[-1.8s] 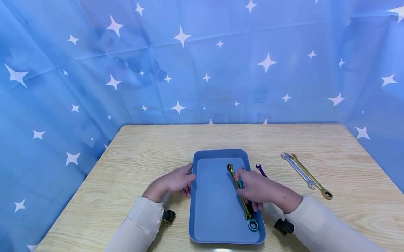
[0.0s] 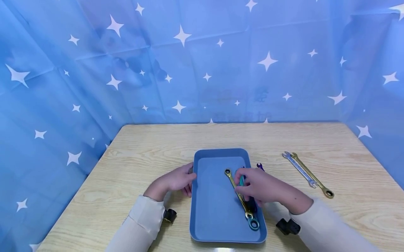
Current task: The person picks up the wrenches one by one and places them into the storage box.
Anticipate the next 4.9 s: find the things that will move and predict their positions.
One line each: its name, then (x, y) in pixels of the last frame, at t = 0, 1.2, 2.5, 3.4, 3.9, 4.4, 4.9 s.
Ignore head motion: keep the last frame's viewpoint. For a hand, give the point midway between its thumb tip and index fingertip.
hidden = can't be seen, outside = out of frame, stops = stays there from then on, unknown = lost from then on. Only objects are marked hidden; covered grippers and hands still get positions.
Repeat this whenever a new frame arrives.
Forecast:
purple wrench: (261, 168) (261, 168) (272, 184) (274, 187) (275, 186) (274, 186) (274, 183)
right hand: (241, 188) (268, 171) (273, 181) (275, 185) (276, 185) (275, 183) (275, 179)

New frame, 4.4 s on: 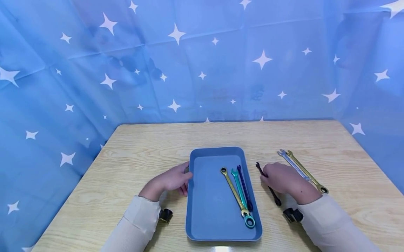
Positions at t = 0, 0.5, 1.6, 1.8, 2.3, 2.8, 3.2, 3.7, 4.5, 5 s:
purple wrench: (268, 183) (267, 180) (255, 177) (253, 175) (246, 177) (241, 182) (238, 185) (234, 188) (226, 188) (224, 187)
right hand: (271, 181) (271, 177) (260, 173) (258, 173) (251, 175) (247, 180) (243, 184) (239, 188) (231, 188) (229, 186)

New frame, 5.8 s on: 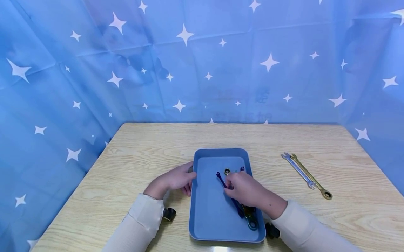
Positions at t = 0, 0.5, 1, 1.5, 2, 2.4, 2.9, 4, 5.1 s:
right hand: (231, 192) (235, 191) (236, 191) (235, 190) (245, 186) (251, 179) (265, 169) (289, 165) (298, 170)

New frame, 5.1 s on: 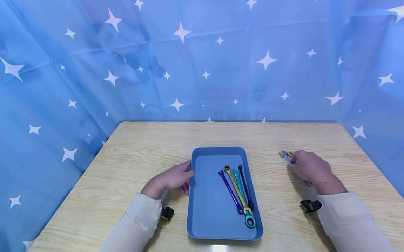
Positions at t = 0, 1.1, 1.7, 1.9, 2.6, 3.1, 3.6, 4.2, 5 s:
silver open-end wrench: (295, 168) (291, 173) (290, 175) (290, 175) (287, 176) (284, 174) (276, 170) (266, 169) (259, 171)
right hand: (295, 168) (294, 176) (292, 177) (292, 177) (292, 175) (287, 174) (280, 169) (269, 167) (262, 170)

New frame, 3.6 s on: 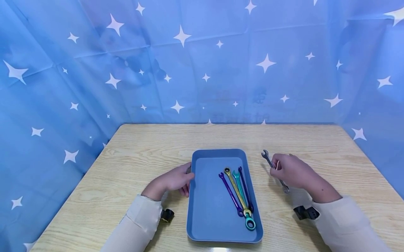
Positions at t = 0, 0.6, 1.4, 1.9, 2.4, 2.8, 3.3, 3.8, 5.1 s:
silver open-end wrench: (276, 172) (266, 170) (258, 172) (258, 173) (257, 174) (255, 176) (251, 178) (245, 180) (235, 190)
right hand: (279, 171) (269, 169) (262, 172) (261, 172) (259, 173) (257, 174) (253, 177) (248, 179) (238, 189)

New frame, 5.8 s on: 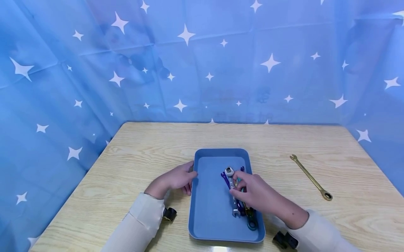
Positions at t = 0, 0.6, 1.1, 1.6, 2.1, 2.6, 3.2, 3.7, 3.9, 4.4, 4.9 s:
right hand: (236, 189) (233, 187) (231, 188) (231, 190) (231, 189) (232, 189) (233, 189) (241, 183) (244, 181) (259, 171) (275, 163)

